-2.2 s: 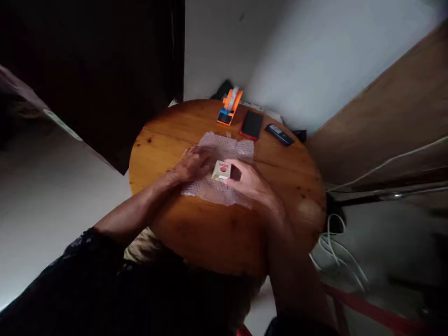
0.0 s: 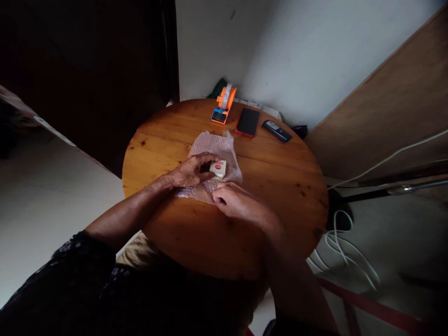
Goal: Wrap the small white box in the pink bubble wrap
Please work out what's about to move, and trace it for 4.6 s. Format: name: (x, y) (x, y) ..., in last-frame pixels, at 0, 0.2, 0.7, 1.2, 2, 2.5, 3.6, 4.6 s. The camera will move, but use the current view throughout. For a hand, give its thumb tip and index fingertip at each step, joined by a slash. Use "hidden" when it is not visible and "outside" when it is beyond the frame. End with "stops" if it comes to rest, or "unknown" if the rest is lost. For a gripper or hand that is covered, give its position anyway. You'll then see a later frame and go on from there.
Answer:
small white box with red logo: (218, 168) (218, 169) (218, 169) (219, 170) (220, 179) (220, 181) (218, 181) hidden
pink bubble wrap sheet: (214, 169) (213, 169) (214, 160) (214, 159) (220, 171) (223, 172) (219, 172) (218, 166)
left hand: (214, 177)/(223, 164) (215, 177)/(223, 165) (214, 183)/(213, 169) (218, 166)/(210, 166) (219, 179)/(211, 175) (221, 177)/(210, 175) (219, 175)/(213, 172) (202, 172)/(204, 168)
right hand: (220, 199)/(222, 209) (224, 197)/(223, 205) (229, 172)/(226, 174) (221, 171)/(226, 151) (225, 187)/(222, 180) (234, 177)/(240, 186) (228, 175)/(220, 174) (218, 180)/(204, 180)

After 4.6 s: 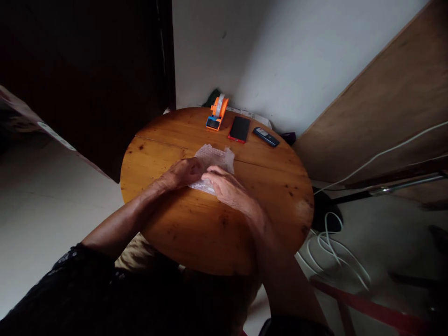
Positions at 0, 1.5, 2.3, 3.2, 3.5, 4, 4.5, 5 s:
pink bubble wrap sheet: (213, 169) (228, 176) (228, 175) (224, 173) (223, 170) (221, 167) (218, 169) (216, 167)
left hand: (198, 174)/(200, 171) (205, 186)/(213, 188) (211, 190)/(218, 188) (213, 192)/(221, 188) (214, 192)/(222, 189) (213, 192)/(224, 186) (214, 190)/(219, 189) (210, 190)/(213, 187)
right hand: (213, 181)/(199, 182) (221, 174)/(217, 176) (237, 167)/(234, 168) (233, 183)/(237, 188) (228, 178)/(235, 168) (221, 175)/(231, 159) (225, 182)/(230, 162) (216, 187)/(224, 162)

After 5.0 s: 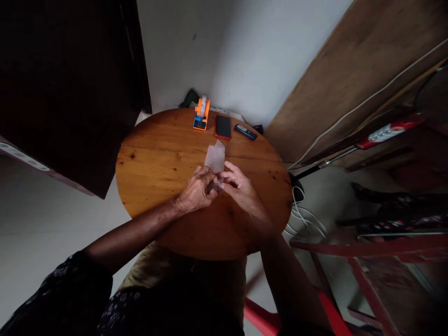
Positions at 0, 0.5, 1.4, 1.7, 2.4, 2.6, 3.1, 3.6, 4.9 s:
pink bubble wrap sheet: (216, 166) (216, 165) (217, 166) (216, 165) (219, 167) (218, 172) (218, 187) (217, 188) (214, 186)
left hand: (213, 187)/(216, 185) (217, 180)/(215, 180) (217, 183)/(221, 177) (217, 183)/(222, 176) (217, 184)/(217, 176) (215, 183)/(208, 175) (210, 188)/(214, 180) (213, 191)/(217, 180) (219, 180)/(212, 165)
right hand: (219, 184)/(220, 160) (219, 188)/(217, 162) (232, 166)/(229, 155) (219, 164)/(219, 162) (218, 165)/(217, 163) (220, 174)/(219, 171) (217, 194)/(214, 183) (223, 188)/(214, 181) (218, 180)/(217, 180)

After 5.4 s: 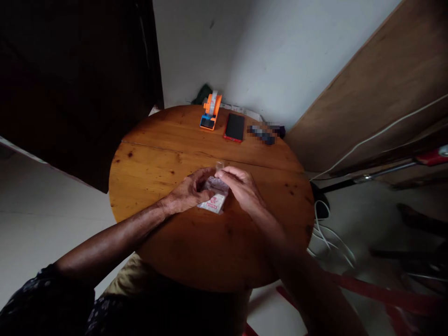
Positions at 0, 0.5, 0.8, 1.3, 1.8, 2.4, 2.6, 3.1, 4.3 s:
small white box with red logo: (214, 199) (213, 192) (210, 192) (209, 191) (212, 191) (212, 190) (211, 190) stops
pink bubble wrap sheet: (214, 196) (212, 191) (210, 191) (209, 191) (211, 191) (211, 190) (210, 190) stops
left hand: (219, 194)/(216, 170) (215, 185)/(211, 169) (212, 181)/(210, 169) (210, 179)/(210, 171) (216, 184)/(210, 168) (205, 178)/(203, 163) (209, 180)/(205, 164) (207, 178)/(203, 159) (204, 182)/(205, 162)
right hand: (217, 172)/(217, 179) (220, 176)/(216, 178) (217, 184)/(207, 184) (212, 193)/(209, 193) (220, 190)/(214, 192) (221, 191)/(216, 171) (214, 199)/(209, 170) (215, 195)/(210, 168) (218, 183)/(214, 187)

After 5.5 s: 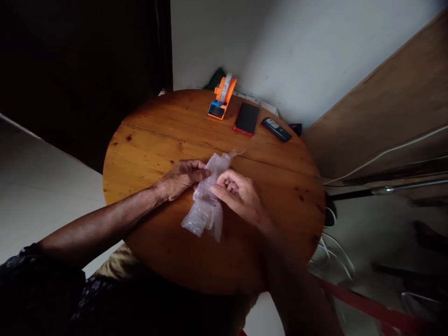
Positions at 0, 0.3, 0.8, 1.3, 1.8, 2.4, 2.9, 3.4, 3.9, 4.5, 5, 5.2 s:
small white box with red logo: (204, 214) (206, 213) (210, 204) (213, 200) (220, 186) (220, 184) (220, 184) (227, 180) (282, 185) (282, 185) (280, 181) (247, 164)
pink bubble wrap sheet: (208, 197) (208, 199) (217, 179) (222, 177) (229, 170) (225, 169) (221, 183) (212, 184) stops
left hand: (214, 173)/(207, 175) (217, 177)/(210, 176) (205, 159)/(198, 161) (201, 148)/(196, 153) (200, 166)/(199, 160) (207, 169)/(209, 163) unknown
right hand: (211, 187)/(221, 191) (222, 176)/(224, 182) (247, 161)/(246, 168) (237, 163)/(237, 164) (249, 160)/(247, 160) (243, 163)/(235, 163) (223, 233)/(216, 232) (226, 188)/(223, 167) (270, 185)/(287, 165) (216, 198)/(217, 177) (276, 184)/(287, 170) (246, 176)/(256, 152)

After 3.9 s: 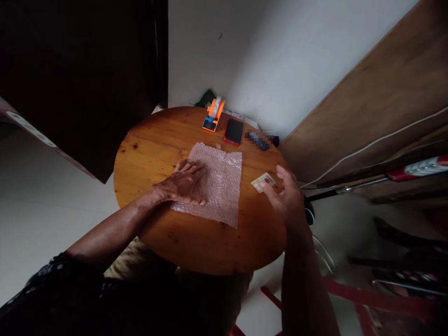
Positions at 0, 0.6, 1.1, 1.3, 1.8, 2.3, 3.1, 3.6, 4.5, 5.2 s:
small white box with red logo: (263, 183) (263, 183) (263, 179) (237, 165) (210, 179) (210, 179) (211, 179) (211, 178) (210, 185) (208, 186)
pink bubble wrap sheet: (211, 184) (211, 184) (211, 184) (211, 184) (211, 184) (211, 184) (210, 178) (214, 170) (215, 176) (209, 171)
left hand: (203, 205)/(206, 170) (202, 203)/(210, 175) (200, 192)/(209, 170) (193, 176)/(202, 160) (193, 175)/(201, 165) (191, 176)/(200, 163) (200, 172)/(204, 167) (208, 176)/(204, 166) (212, 181)/(201, 178) (208, 178)/(201, 176)
right hand: (255, 183)/(266, 167) (214, 195)/(213, 178) (259, 182)/(267, 171) (237, 175)/(244, 157) (211, 189)/(213, 166) (212, 188)/(211, 170) (216, 208)/(209, 212) (221, 173)/(218, 175) (217, 180)/(217, 183) (206, 191)/(206, 188)

